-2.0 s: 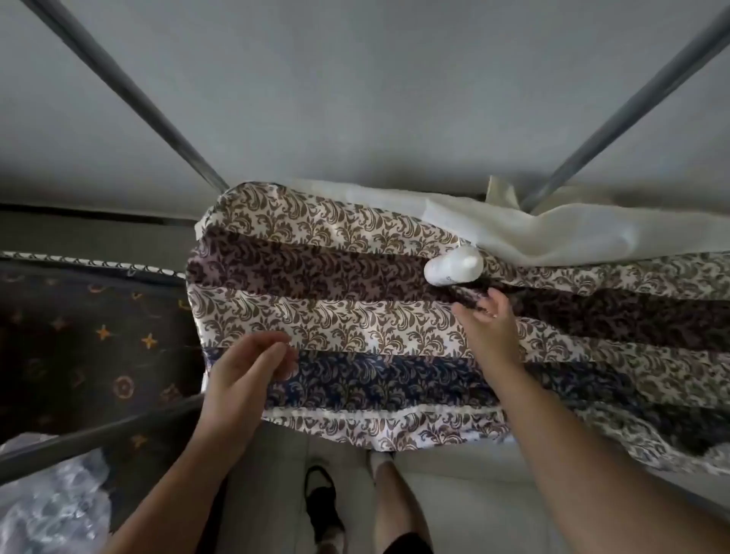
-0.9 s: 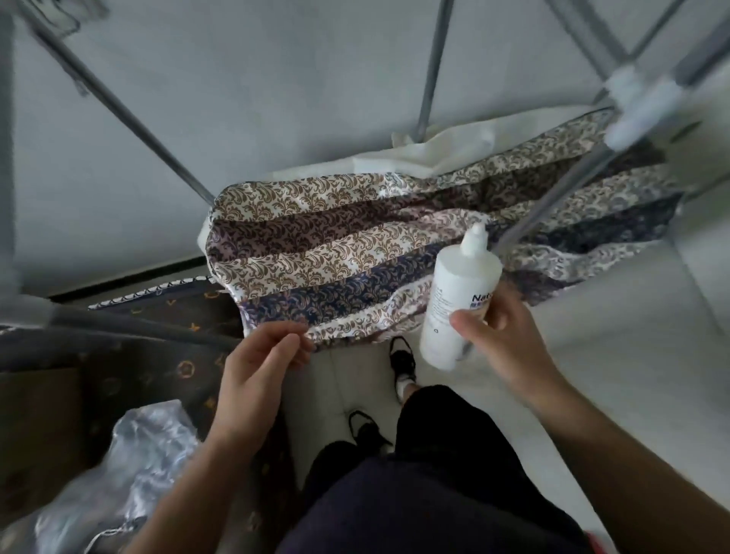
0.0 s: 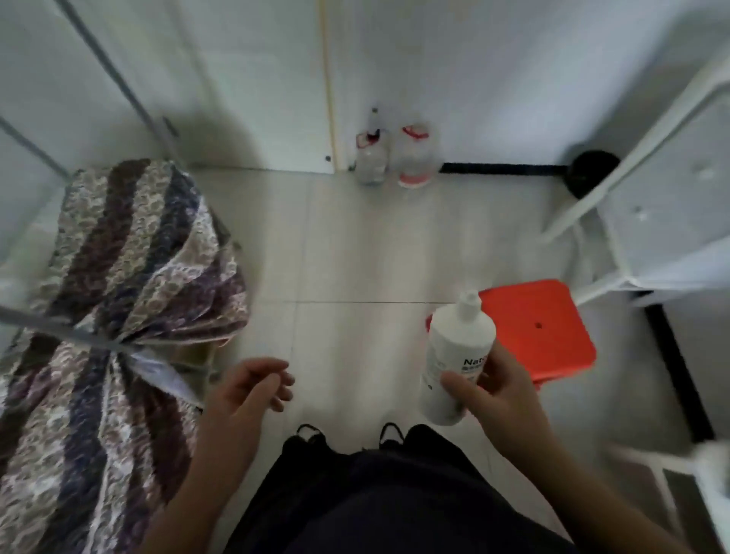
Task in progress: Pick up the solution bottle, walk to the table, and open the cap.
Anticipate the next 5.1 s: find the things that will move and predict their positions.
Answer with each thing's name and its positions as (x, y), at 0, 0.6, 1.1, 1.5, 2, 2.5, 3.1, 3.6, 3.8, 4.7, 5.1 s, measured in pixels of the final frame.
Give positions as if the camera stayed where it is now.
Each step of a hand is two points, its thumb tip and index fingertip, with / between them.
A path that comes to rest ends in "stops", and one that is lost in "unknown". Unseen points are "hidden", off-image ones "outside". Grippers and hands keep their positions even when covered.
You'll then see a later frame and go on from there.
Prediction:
white solution bottle: (455, 362) (719, 535) outside outside outside outside outside outside outside outside outside
small white bottle cap: (469, 303) outside outside outside outside outside outside outside outside hidden hidden
left hand: (271, 378)/(286, 369) (462, 345)/(488, 353) (679, 335)/(722, 347) outside outside outside outside outside outside outside outside
right hand: (444, 379)/(449, 335) (696, 528)/(719, 520) outside outside outside outside outside outside outside outside outside

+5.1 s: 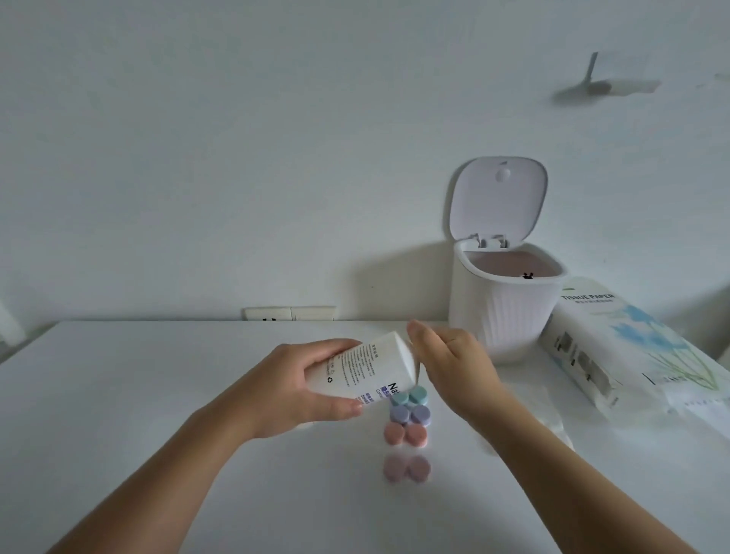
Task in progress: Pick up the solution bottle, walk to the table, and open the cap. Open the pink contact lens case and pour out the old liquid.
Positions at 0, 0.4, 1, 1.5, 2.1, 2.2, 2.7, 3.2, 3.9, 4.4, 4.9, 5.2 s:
white solution bottle: (362, 372) (362, 369) (362, 374) (357, 372) (297, 327) (289, 325) (281, 324) stops
small white bottle cap: hidden (424, 346) (424, 355) (424, 348) (438, 356) (439, 360) (440, 365) stops
translucent base of pink lens case: (407, 473) (407, 473) (407, 473) (407, 473) (407, 473) (407, 473) (407, 473) (407, 473) (407, 471) (399, 451) (392, 429) (394, 430)
pink lens case lid: (419, 468) (419, 468) (419, 468) (419, 468) (419, 468) (419, 468) (419, 468) (419, 468) (420, 469) (410, 447) (403, 425) (403, 426)
pink lens case lid: (395, 467) (395, 467) (395, 467) (395, 467) (395, 467) (395, 467) (395, 467) (395, 467) (393, 466) (389, 446) (381, 425) (382, 426)
left hand: (361, 411)/(368, 346) (359, 411)/(360, 341) (361, 415)/(360, 343) (358, 413)/(356, 341) (311, 345)/(295, 311) (307, 341)/(286, 311) (302, 340)/(276, 312) (308, 335)/(293, 315) (401, 478)/(397, 455) (395, 460)/(392, 438) (389, 436)/(388, 412) (391, 438)/(386, 422)
right hand: (412, 325)/(441, 358) (415, 351)/(413, 349) (423, 355)/(419, 348) (418, 358)/(414, 341) (433, 357)/(431, 345) (435, 360)/(432, 349) (438, 364)/(435, 357) (422, 376)/(422, 369) (410, 474)/(421, 462) (401, 454)/(412, 445) (396, 427)/(415, 429) (392, 431)/(408, 427)

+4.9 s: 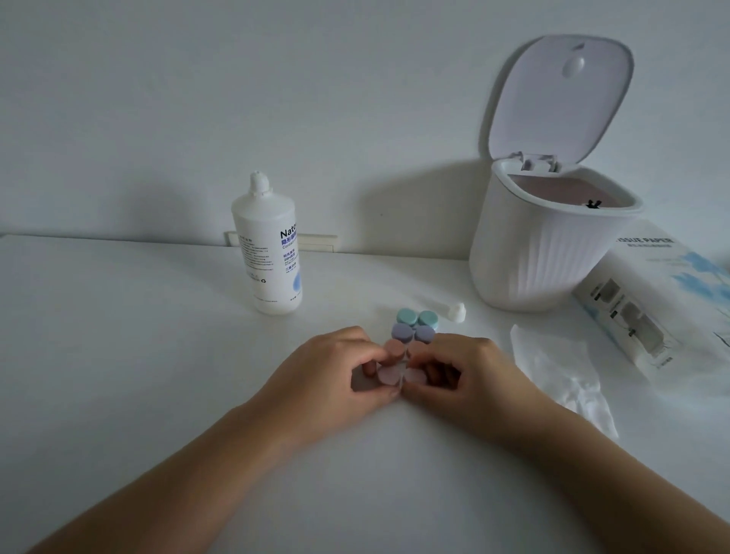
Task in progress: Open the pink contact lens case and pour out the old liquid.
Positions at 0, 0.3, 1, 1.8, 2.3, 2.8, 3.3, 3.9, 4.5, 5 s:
translucent base of pink lens case: (401, 379) (402, 380) (407, 395) stops
pink lens case lid: (415, 376) (415, 377) (421, 393) (424, 393) (439, 372) (462, 347) stops
pink lens case lid: (389, 375) (389, 375) (394, 389) stops
left hand: (398, 389)/(398, 361) (400, 389)/(394, 370) (402, 411)/(398, 378) (402, 408)/(402, 381) (403, 412)/(400, 388) (400, 412)/(397, 389) (401, 410)/(397, 384) (404, 404)/(402, 383) (427, 428)/(405, 373) (409, 417)/(416, 371)
right hand: (407, 379)/(429, 382) (402, 382)/(420, 379) (422, 395)/(416, 385) (422, 410)/(404, 380) (435, 373)/(413, 354) (459, 345)/(456, 329) (432, 405)/(429, 378) (418, 404)/(422, 386) (419, 404)/(425, 390) (419, 404)/(427, 391)

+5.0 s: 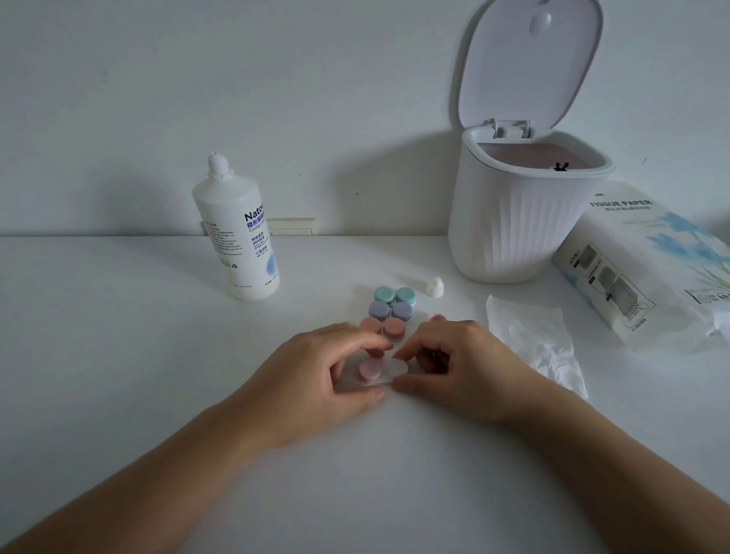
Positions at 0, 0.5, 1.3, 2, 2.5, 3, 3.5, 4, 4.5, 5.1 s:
translucent base of pink lens case: (383, 371) (384, 371) (384, 371) (382, 370) (383, 371) (382, 370) (381, 370) (381, 368) (381, 358) (443, 230)
pink lens case lid: (371, 368) (370, 366) (370, 367) (325, 309) (328, 319) stops
white tissue sheet: (537, 342) (537, 342) (537, 342) (537, 342) (537, 342) (537, 342) (537, 342) (519, 338) (523, 321) (568, 313)
left hand: (382, 391)/(389, 346) (366, 378)/(392, 344) (370, 382)/(392, 336) (337, 316)/(323, 309) (339, 324)/(333, 308) (372, 393)/(372, 357) (372, 383)/(372, 363) (370, 380)/(371, 366) (369, 369)/(370, 358) (434, 239)/(431, 232)
right hand: (394, 378)/(402, 365) (396, 379)/(403, 364) (396, 381)/(402, 365) (397, 379)/(403, 365) (396, 380)/(402, 367) (395, 378)/(399, 365) (416, 342)/(412, 317) (512, 331)/(512, 314) (536, 292)/(529, 296) (570, 282)/(552, 296)

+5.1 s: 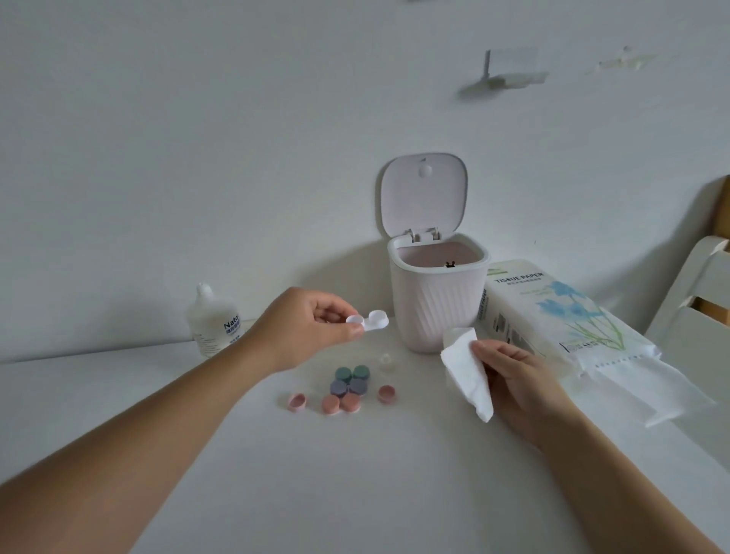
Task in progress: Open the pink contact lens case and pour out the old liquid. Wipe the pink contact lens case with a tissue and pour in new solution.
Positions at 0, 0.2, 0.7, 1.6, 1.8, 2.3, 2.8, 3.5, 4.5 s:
translucent base of pink lens case: (367, 321) (383, 269) (416, 251) (430, 248) (427, 245) (423, 240) (369, 319) (355, 374) (357, 386)
white tissue sheet: (468, 372) (468, 372) (467, 373) (468, 373) (466, 374) (463, 376) (457, 377) (378, 366) (369, 387)
left hand: (362, 328)/(359, 323) (379, 273)/(374, 273) (417, 246)/(420, 240) (414, 227)/(442, 240) (420, 226)/(433, 238) (428, 231)/(427, 232) (361, 330)/(364, 314) (350, 386)/(350, 362) (354, 396)/(362, 370)
right hand: (473, 347)/(463, 359) (472, 348)/(462, 359) (468, 348)/(464, 364) (466, 349)/(465, 365) (464, 347)/(466, 365) (464, 350)/(465, 365) (465, 350)/(463, 364) (394, 338)/(384, 342) (372, 383)/(380, 413)

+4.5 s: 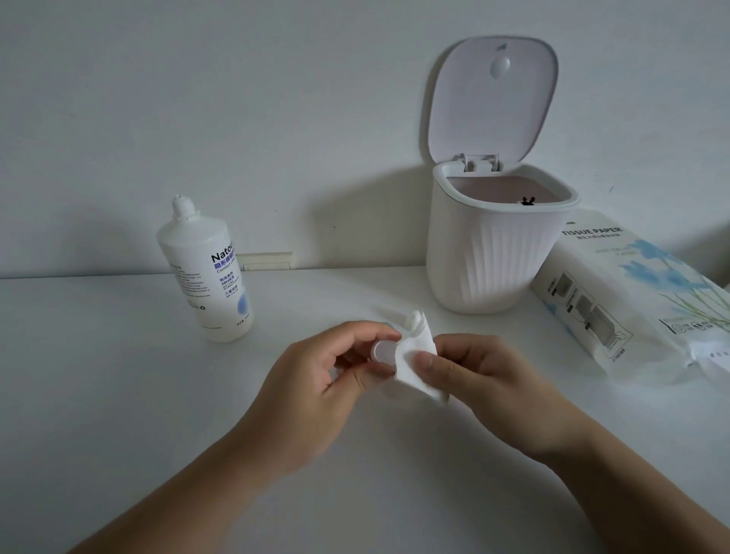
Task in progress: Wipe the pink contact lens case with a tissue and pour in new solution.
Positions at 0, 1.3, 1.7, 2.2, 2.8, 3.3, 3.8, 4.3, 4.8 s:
translucent base of pink lens case: (391, 354) (393, 365) (370, 337) (388, 360) (392, 363) (396, 379) (392, 372) (392, 380) (378, 355)
white tissue sheet: (417, 363) (419, 357) (425, 345) (423, 340) (421, 358) (423, 361) (417, 392) (418, 398) (429, 342)
left hand: (386, 368)/(400, 335) (399, 379)/(393, 350) (362, 339)/(382, 305) (386, 366)/(388, 334) (395, 377)/(403, 348) (414, 399)/(387, 375) (394, 382)/(402, 358) (397, 396)/(398, 371) (382, 367)/(369, 350)
right hand: (416, 355)/(416, 390) (414, 351)/(396, 378) (418, 345)/(414, 365) (430, 338)/(411, 354) (411, 362)/(410, 384) (416, 361)/(408, 385) (406, 387)/(403, 406) (407, 393)/(393, 405) (428, 349)/(436, 347)

